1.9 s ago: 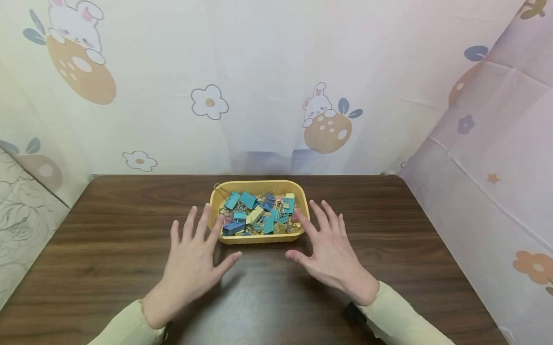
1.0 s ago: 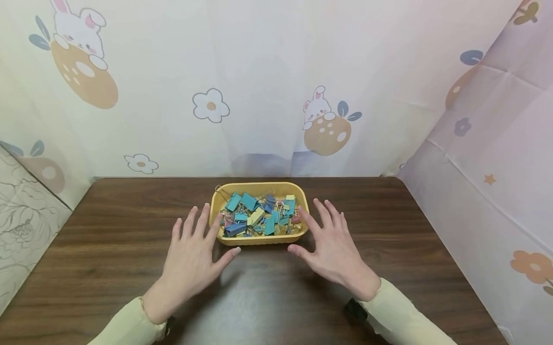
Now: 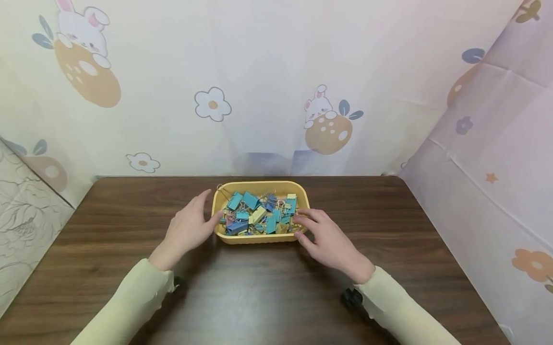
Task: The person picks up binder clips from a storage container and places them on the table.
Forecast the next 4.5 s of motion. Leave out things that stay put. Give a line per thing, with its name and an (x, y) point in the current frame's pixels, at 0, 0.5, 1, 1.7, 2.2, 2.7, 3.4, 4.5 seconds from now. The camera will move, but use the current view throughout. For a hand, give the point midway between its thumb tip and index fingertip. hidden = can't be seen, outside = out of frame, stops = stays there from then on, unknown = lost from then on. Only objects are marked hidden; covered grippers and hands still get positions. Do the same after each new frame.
large yellow binder clip: hidden hidden hidden hidden (280, 227) (279, 222) (318, 186) (320, 201)
left hand: (223, 201) (227, 194) (228, 192) stops
right hand: (302, 229) (301, 228) (300, 225) (289, 226) (287, 227) (291, 214) (332, 190) (338, 200)

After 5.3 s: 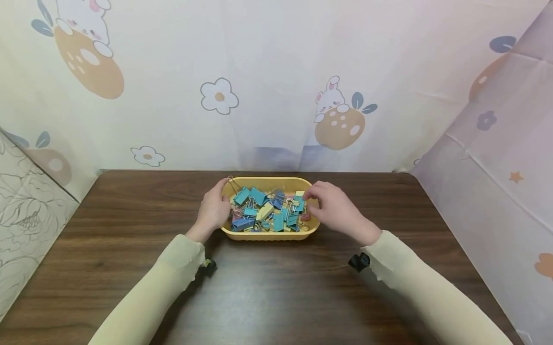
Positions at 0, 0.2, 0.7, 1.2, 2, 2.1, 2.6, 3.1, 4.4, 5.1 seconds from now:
pair of teal binder clips: (291, 218) (291, 218) (291, 218) (301, 210) (317, 196) (326, 194) (349, 199) (346, 204) stops
right hand: (315, 205) (310, 213) (308, 221) (309, 217) (335, 194) (345, 192) (369, 198) (367, 204) (355, 188) (306, 213)

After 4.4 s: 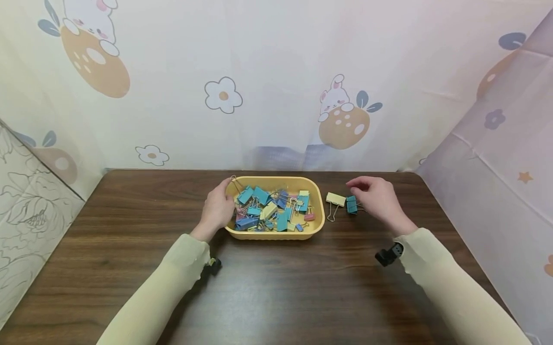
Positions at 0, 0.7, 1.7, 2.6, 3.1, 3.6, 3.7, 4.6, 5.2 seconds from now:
large yellow binder clip: (291, 226) (291, 226) (291, 226) (290, 222) (292, 221) (304, 217) (308, 214) (363, 214) (375, 213)
right hand: (359, 188) (310, 213) (296, 225) (296, 224) (303, 217) (315, 212) (319, 210) (377, 215) (391, 218)

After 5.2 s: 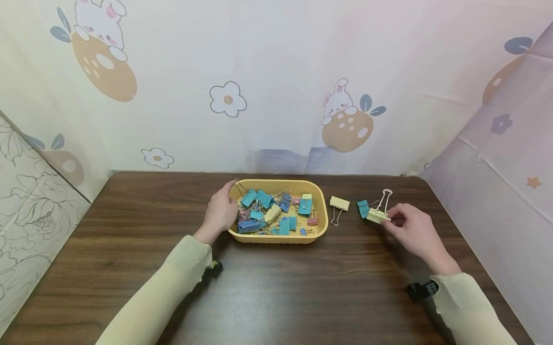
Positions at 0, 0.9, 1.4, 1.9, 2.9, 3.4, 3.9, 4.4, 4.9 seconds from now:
large yellow binder clip: (378, 217) (387, 221) (375, 228) (377, 227) (377, 227) (377, 227) (377, 227) (377, 227) hidden
right hand: (395, 222) (405, 223) (390, 227) (363, 211) (318, 222) (318, 222) (318, 222) (313, 218) (333, 197)

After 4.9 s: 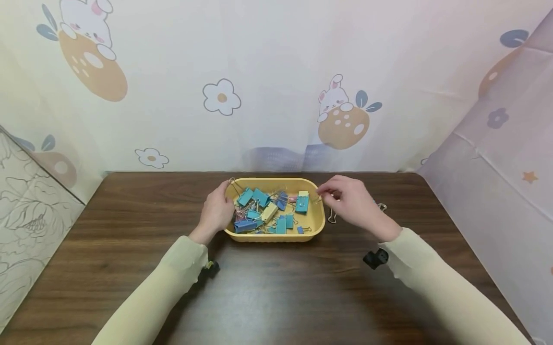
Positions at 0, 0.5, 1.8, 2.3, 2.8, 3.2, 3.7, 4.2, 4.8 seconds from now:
pink binder clip: hidden (352, 216) (355, 229) stops
small blue binder clip: (301, 230) (301, 230) (301, 230) hidden hidden hidden (302, 222) (334, 205) (350, 212)
right hand: (330, 195) (358, 214) (316, 212) (301, 229) (308, 232) (314, 228) (311, 223) (343, 205) (360, 213)

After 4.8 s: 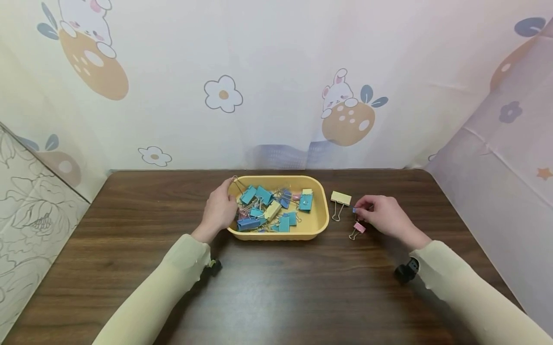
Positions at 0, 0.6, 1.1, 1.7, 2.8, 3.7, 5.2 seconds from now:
small yellow binder clip: (307, 192) (307, 192) (307, 192) hidden hidden hidden (347, 201)
right hand: (365, 211) (367, 211) (352, 197) (313, 198) (310, 207) (328, 196) (353, 202)

